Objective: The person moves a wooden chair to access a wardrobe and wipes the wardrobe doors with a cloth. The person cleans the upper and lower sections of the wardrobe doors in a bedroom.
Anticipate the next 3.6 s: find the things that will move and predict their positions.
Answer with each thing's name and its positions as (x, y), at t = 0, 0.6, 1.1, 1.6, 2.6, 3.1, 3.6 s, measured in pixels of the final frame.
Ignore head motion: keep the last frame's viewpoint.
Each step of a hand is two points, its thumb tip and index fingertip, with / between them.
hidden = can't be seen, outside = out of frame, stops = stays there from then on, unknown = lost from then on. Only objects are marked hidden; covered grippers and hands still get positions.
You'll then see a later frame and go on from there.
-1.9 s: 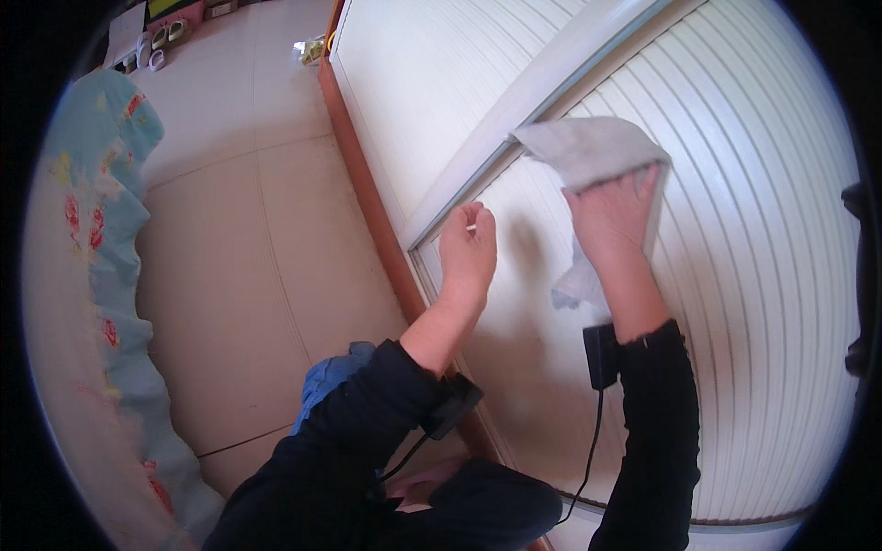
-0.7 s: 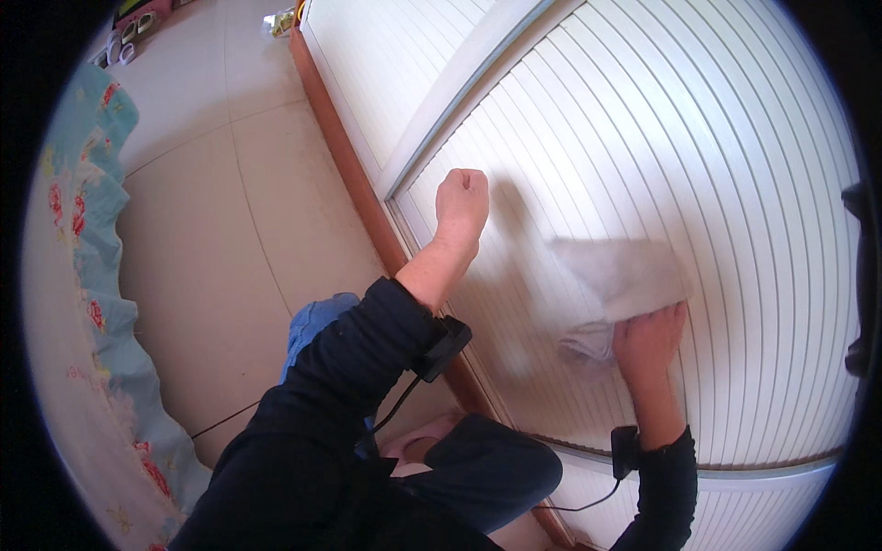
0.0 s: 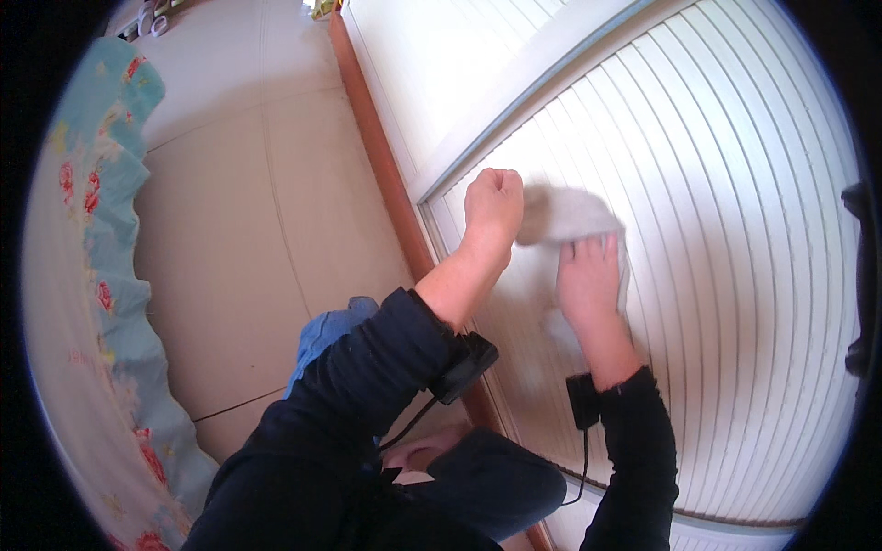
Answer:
light gray cloth: (576, 231) (628, 445) (576, 236) (578, 291) (623, 315) (529, 167) (481, 238)
left hand: (518, 174)/(518, 185) (516, 189)/(515, 197) (519, 176)/(521, 185) (525, 186)/(525, 194) (518, 176)/(520, 184) (507, 147)/(512, 159) (505, 149)/(509, 159)
right hand: (568, 262)/(571, 240) (618, 454)/(633, 430) (561, 267)/(564, 246) (586, 322)/(586, 300) (622, 337)/(633, 308) (526, 180)/(523, 158) (459, 236)/(456, 223)

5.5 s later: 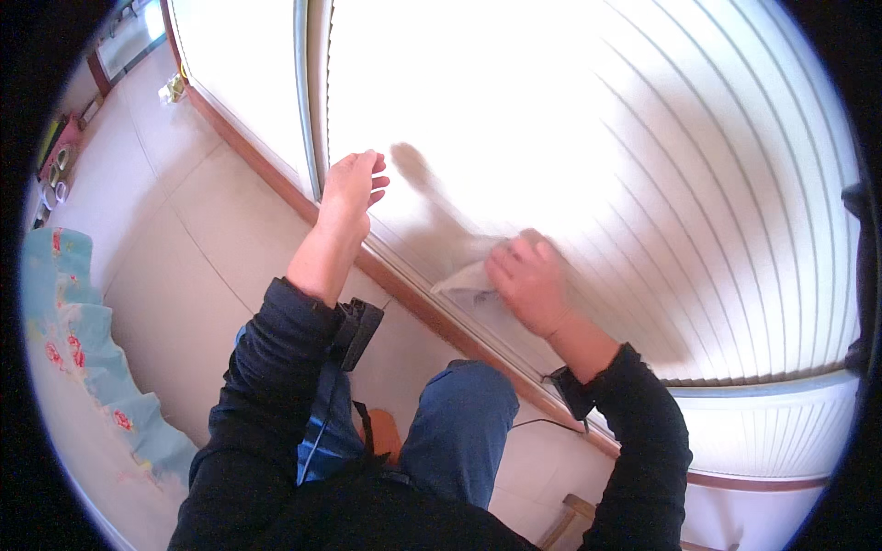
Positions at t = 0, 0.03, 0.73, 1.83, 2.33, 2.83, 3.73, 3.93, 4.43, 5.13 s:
light gray cloth: (489, 273) (493, 262) (805, 389) hidden (859, 285) (780, 444) (798, 417) hidden (437, 307) (542, 330)
left hand: (375, 155)/(384, 161) (376, 156)/(385, 161) (334, 222)/(340, 228) (364, 269)/(365, 270) (376, 271)/(376, 275) (388, 277)/(387, 277) (381, 277)/(381, 278) (386, 279)/(387, 281) (367, 280)/(371, 272) (584, 342)/(623, 302)

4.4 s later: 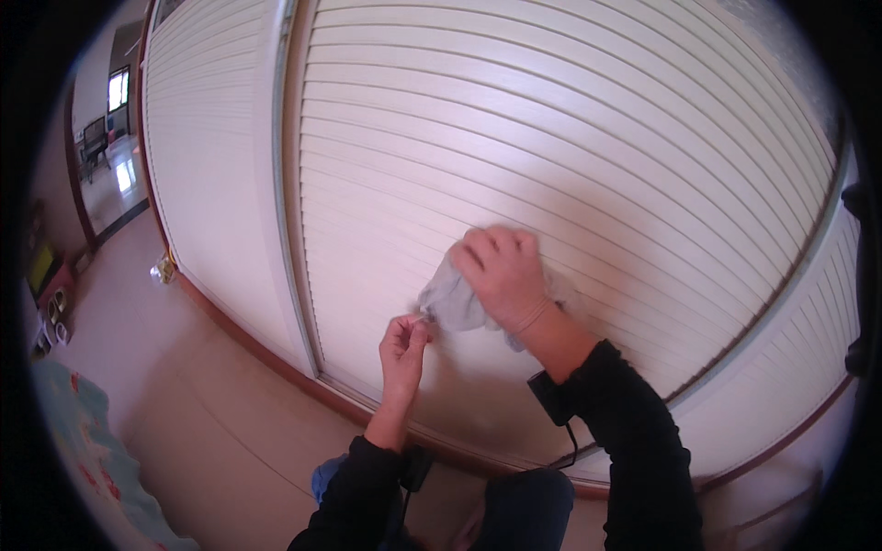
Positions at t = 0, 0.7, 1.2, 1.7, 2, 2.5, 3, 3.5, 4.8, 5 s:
light gray cloth: (475, 289) (525, 286) (620, 295) (443, 213) (624, 333) (382, 211) (625, 339) (655, 211) (340, 278) (425, 316)
left hand: (422, 328)/(423, 324) (555, 302)/(545, 248) (632, 331)/(657, 296) (471, 223)/(441, 172) (640, 369)/(657, 346) (418, 203)/(359, 168) (622, 380)/(651, 357) (681, 251)/(711, 206) (347, 266)/(316, 260) (442, 309)/(412, 290)
right hand: (473, 265)/(464, 250) (643, 308)/(656, 277) (665, 320)/(685, 289) (669, 317)/(686, 290) (670, 317)/(684, 291) (673, 320)/(689, 294) (676, 325)/(685, 300) (709, 364)/(720, 345) (723, 373)/(730, 350) (721, 372)/(728, 348)

